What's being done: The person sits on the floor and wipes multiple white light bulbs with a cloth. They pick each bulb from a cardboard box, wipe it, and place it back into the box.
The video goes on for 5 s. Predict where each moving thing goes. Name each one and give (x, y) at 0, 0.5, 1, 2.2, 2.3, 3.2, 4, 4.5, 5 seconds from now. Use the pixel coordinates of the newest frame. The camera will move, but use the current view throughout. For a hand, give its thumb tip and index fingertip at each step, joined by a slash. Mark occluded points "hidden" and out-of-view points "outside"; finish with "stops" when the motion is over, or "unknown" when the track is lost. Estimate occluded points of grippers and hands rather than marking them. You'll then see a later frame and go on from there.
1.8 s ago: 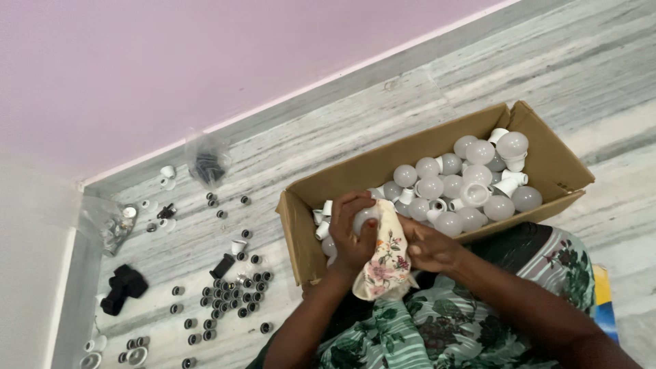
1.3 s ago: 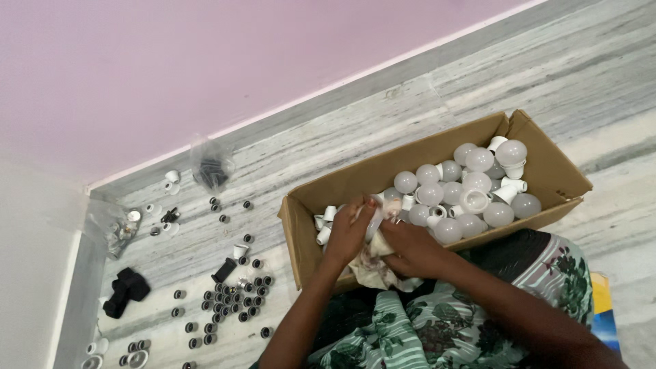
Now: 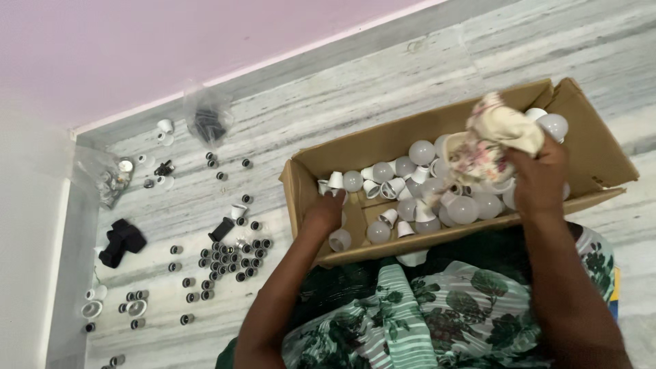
cream floral cloth: (492, 141) (506, 143) (509, 145) (459, 161) (433, 179) (416, 167) (425, 188) (420, 165) (460, 165)
frosted white bulb globe: (351, 208) (335, 219) stops
frosted white bulb globe: (378, 233) (378, 233) (378, 233) (379, 178) (392, 173) hidden (404, 174) (425, 201) (398, 176)
left hand: (336, 221)/(343, 191) (351, 245)/(355, 232) (354, 246)/(360, 226) (369, 166)/(384, 162) (380, 167)/(387, 158) (402, 181)/(407, 180) (417, 199)/(420, 179) (414, 181)/(401, 172) (383, 166)/(398, 160)
right hand: (503, 151)/(506, 126) (525, 143)/(532, 119) (527, 142)/(537, 116) (488, 168)/(489, 149) (443, 193)/(439, 167) (438, 181)/(430, 158) (439, 182)/(426, 162) (446, 175)/(440, 158) (488, 160)/(504, 133)

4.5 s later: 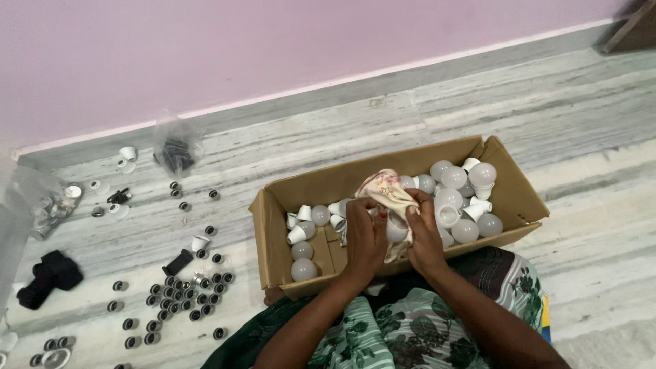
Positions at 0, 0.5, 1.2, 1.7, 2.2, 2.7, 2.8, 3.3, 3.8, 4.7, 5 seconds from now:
cream floral cloth: (390, 197) (423, 197) (389, 241) (386, 249) (388, 254) (401, 239) (400, 250) (399, 251) (402, 218) (424, 199) (419, 200)
frosted white bulb globe: (396, 228) (370, 206) (375, 209) (374, 217) (385, 220) (387, 212) (391, 218) (391, 214) (379, 214) (339, 261) (332, 270)
left hand: (385, 210)/(374, 202) (356, 197)/(368, 193) (384, 218)/(379, 190) (378, 215)/(383, 205) (390, 231)/(392, 205) (392, 226)/(391, 197) (396, 228)/(397, 200) (389, 225)/(390, 202) (387, 216)/(378, 200) (323, 269)/(334, 249) (334, 267)/(340, 253)
right hand: (412, 206)/(406, 192) (446, 193)/(456, 172) (400, 251)/(383, 212) (389, 248)/(385, 232) (397, 256)/(381, 238) (403, 240)/(394, 213) (411, 238)/(394, 216) (405, 235)/(391, 221) (384, 244)/(387, 231) (425, 205)/(425, 188) (435, 201)/(427, 185)

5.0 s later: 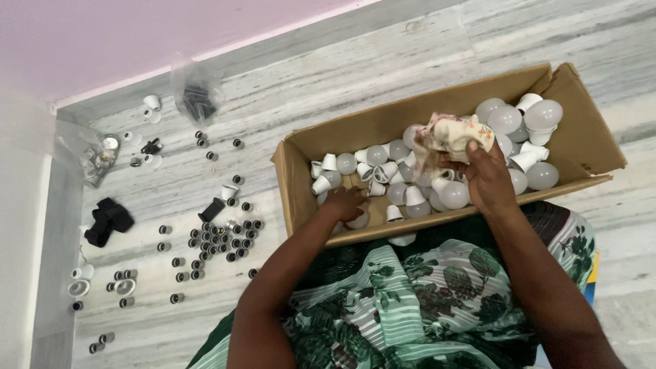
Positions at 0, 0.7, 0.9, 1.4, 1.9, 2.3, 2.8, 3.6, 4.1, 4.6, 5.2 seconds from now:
cream floral cloth: (451, 141) (438, 142) (442, 143) (459, 146) (409, 172) (432, 176) (456, 157) (441, 186) (429, 198) (424, 198) (403, 188)
white plastic bulb housing: hidden (375, 173) (375, 173) (365, 163) (391, 166) (424, 169) (383, 156) (415, 173) (413, 174) (409, 174) (414, 177)
left hand: (360, 215)/(368, 200) (359, 206)/(363, 183) (361, 197)/(362, 188) (365, 162)/(358, 155) (412, 179)/(410, 180) (412, 186)/(419, 175) (388, 168)/(374, 133) (414, 184)/(416, 158) (414, 184)/(414, 162) (411, 173)/(404, 170) (410, 169)/(417, 174)
right hand: (470, 142)/(463, 124) (462, 146)/(450, 138) (459, 156)/(461, 124) (473, 154)/(493, 117) (407, 198)/(415, 153) (439, 171)/(422, 153) (465, 161)/(473, 127) (443, 171)/(441, 159) (435, 202)/(438, 169) (425, 202)/(432, 158) (412, 202)/(427, 161)

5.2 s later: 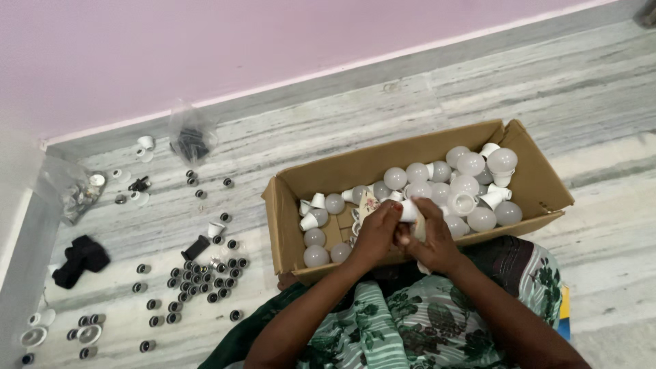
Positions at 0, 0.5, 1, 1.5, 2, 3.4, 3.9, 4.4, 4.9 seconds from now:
cream floral cloth: (395, 223) (416, 229) (454, 214) (451, 210) (393, 216) (419, 239) (416, 223) (419, 224) (419, 218)
white plastic bulb housing: (407, 211) (332, 208) (322, 223) (312, 238) stops
white plastic bulb housing: (364, 229) (364, 229) (364, 229) (364, 228) (364, 200) (419, 207) (406, 207) (410, 212) (403, 209)
left hand: (401, 206)/(406, 210) (326, 213)/(328, 197) (337, 228)/(334, 224) (367, 253)/(361, 248) (371, 205)/(371, 194) (407, 220)/(415, 185) (418, 223)/(397, 185) (418, 229)/(411, 196) (410, 222)/(398, 194)
right hand: (404, 237)/(416, 198) (435, 204)/(442, 193) (493, 196)/(524, 179) (462, 209)/(497, 181) (401, 247)/(391, 218) (426, 226)/(410, 208) (419, 218)/(412, 202) (417, 222)/(418, 203) (430, 224)/(430, 190)

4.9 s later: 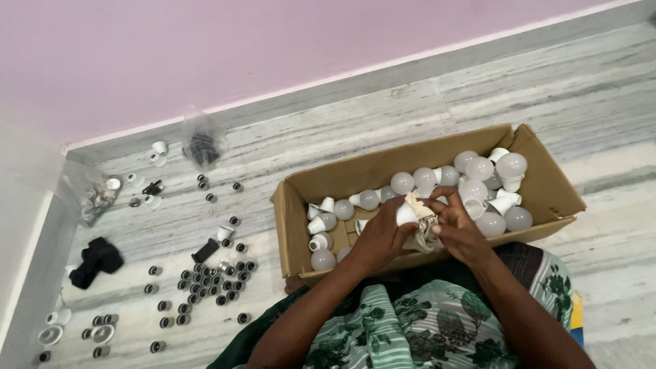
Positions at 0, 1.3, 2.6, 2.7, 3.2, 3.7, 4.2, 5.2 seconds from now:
cream floral cloth: (423, 223) (422, 221) (425, 215) (422, 215) (422, 222) (422, 221) (417, 220) (414, 255)
white plastic bulb housing: (407, 214) (328, 210) stops
white plastic bulb housing: hidden (365, 230) hidden hidden hidden (369, 219) (380, 218) (420, 217)
left hand: (414, 227)/(402, 200) (332, 224)/(327, 215) (363, 227)/(359, 219) (358, 245)/(354, 233) (364, 236)/(354, 225) (366, 211)/(361, 214) (415, 228)/(416, 227) (402, 223)/(415, 216)
right hand: (434, 230)/(434, 195) (452, 207)/(453, 191) (453, 211)/(457, 179) (451, 211)/(453, 180) (448, 208)/(457, 175) (432, 222)/(450, 181) (413, 242)/(406, 213) (409, 240)/(405, 220)

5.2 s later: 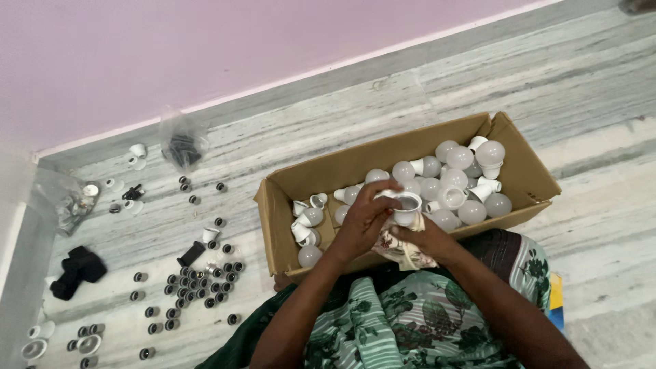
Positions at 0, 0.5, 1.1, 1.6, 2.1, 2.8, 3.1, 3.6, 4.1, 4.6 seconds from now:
cream floral cloth: (404, 244) (417, 212) (399, 238) (410, 230) (399, 227) (407, 224) (407, 225) (426, 201) (414, 210) (403, 212)
white plastic bulb housing: (406, 206) (381, 201) (388, 203) (393, 199) (379, 194) (318, 199) stops
left hand: (389, 213)/(401, 206) (392, 215)/(381, 177) (395, 209)/(392, 196) (393, 207)/(385, 188) (383, 200)/(373, 186) (338, 220)/(343, 203) (349, 225)/(352, 206) (363, 211)/(353, 204) (413, 224)/(416, 196) (415, 236)/(418, 203)
right hand: (398, 230)/(394, 210) (436, 191)/(420, 182) (399, 237)/(390, 211) (410, 210)/(400, 192) (400, 214)/(402, 202) (412, 201)/(414, 191) (414, 200)/(416, 188) (451, 192)/(462, 161) (418, 209)/(412, 189) (424, 199)/(414, 193)

